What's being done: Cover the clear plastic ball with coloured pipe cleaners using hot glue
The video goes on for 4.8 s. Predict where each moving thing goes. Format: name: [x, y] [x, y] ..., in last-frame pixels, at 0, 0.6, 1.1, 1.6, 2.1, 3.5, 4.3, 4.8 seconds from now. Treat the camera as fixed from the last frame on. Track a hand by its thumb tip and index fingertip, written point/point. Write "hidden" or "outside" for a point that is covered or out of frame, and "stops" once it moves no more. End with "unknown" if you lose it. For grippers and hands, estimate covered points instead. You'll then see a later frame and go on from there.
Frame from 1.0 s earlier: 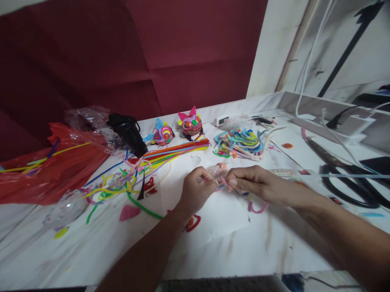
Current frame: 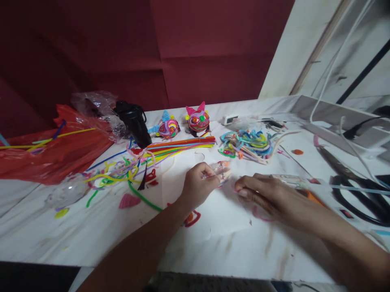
clear plastic ball with pipe cleaner stripes: [221, 173] [220, 173] [228, 177] [230, 177] [231, 177] [227, 183] stops
pink pipe cleaner: [258, 215] [263, 224] [261, 218] [261, 216] [259, 215] [268, 215] [251, 182] [251, 181]
left hand: [215, 178]/[211, 180] [217, 177]/[211, 179] [225, 183]/[217, 184] [228, 185]/[219, 186] [228, 186]/[220, 187] [222, 182]/[214, 184] stops
right hand: [242, 192]/[237, 197] [241, 184]/[239, 193] [239, 183]/[236, 186] [238, 183]/[239, 190] [240, 185]/[241, 193] [238, 176]/[244, 185] [234, 183]/[243, 185] [234, 183]/[244, 184]

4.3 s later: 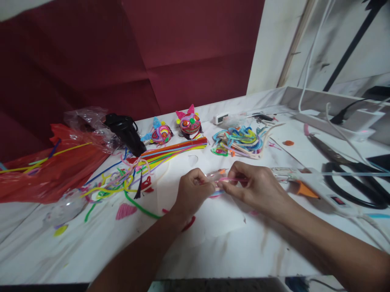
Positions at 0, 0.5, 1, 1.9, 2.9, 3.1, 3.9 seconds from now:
left hand: [214, 184]/[205, 187] [213, 183]/[204, 187] [214, 184]/[206, 186] [215, 184]/[213, 187] [218, 181]/[212, 188] stops

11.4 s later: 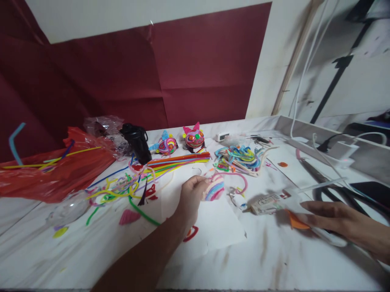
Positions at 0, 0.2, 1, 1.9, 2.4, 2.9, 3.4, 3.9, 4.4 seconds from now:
clear plastic ball with pipe cleaner stripes: [213, 189] [216, 190] [221, 194] stops
pink pipe cleaner: [243, 178] [246, 180] [241, 187] [235, 187] [235, 191] [238, 192] stops
white hot glue gun with orange trigger: [296, 204] [297, 205] [303, 211] stops
left hand: [210, 181]/[209, 185] [213, 183]/[212, 186] [220, 189]/[217, 192] [218, 192]/[217, 195] [217, 196]/[217, 198] stops

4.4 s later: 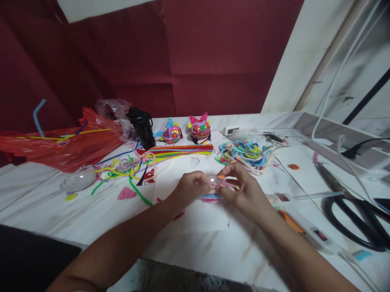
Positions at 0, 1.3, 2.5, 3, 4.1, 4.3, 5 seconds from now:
pink pipe cleaner: [232, 186] [228, 188] [229, 189] [229, 189] [233, 190] [235, 192] [241, 198]
right hand: [219, 187]/[223, 177] [220, 186]/[213, 186] [221, 186]/[214, 187] [222, 186]/[215, 186] [224, 180]/[222, 184] [224, 181]/[224, 188] [219, 182]/[232, 186]

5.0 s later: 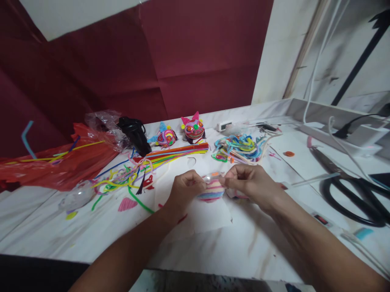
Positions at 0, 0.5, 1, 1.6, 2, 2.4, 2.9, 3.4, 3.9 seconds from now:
clear plastic ball with pipe cleaner stripes: [211, 187] [214, 188] [214, 188] [213, 185] [214, 188] [214, 188] [215, 187] [211, 186] [201, 161]
pink pipe cleaner: [239, 195] [243, 194] [246, 193] [244, 194] [239, 192] [237, 197] [238, 198] [232, 203] [217, 204]
left hand: [207, 185]/[202, 187] [206, 186]/[201, 187] [203, 185]/[199, 185] [199, 183]/[196, 182] [201, 181]/[198, 182] [200, 177]/[199, 181] [201, 177]/[200, 179] [195, 171]/[197, 164] [199, 175]/[192, 150]
right hand: [215, 182]/[229, 183] [221, 185]/[232, 182] [226, 184]/[234, 176] [225, 177]/[225, 170] [228, 178]/[228, 179] [230, 177]/[231, 179] [233, 177]/[230, 175] [229, 175]/[227, 176] [220, 169]/[223, 172]

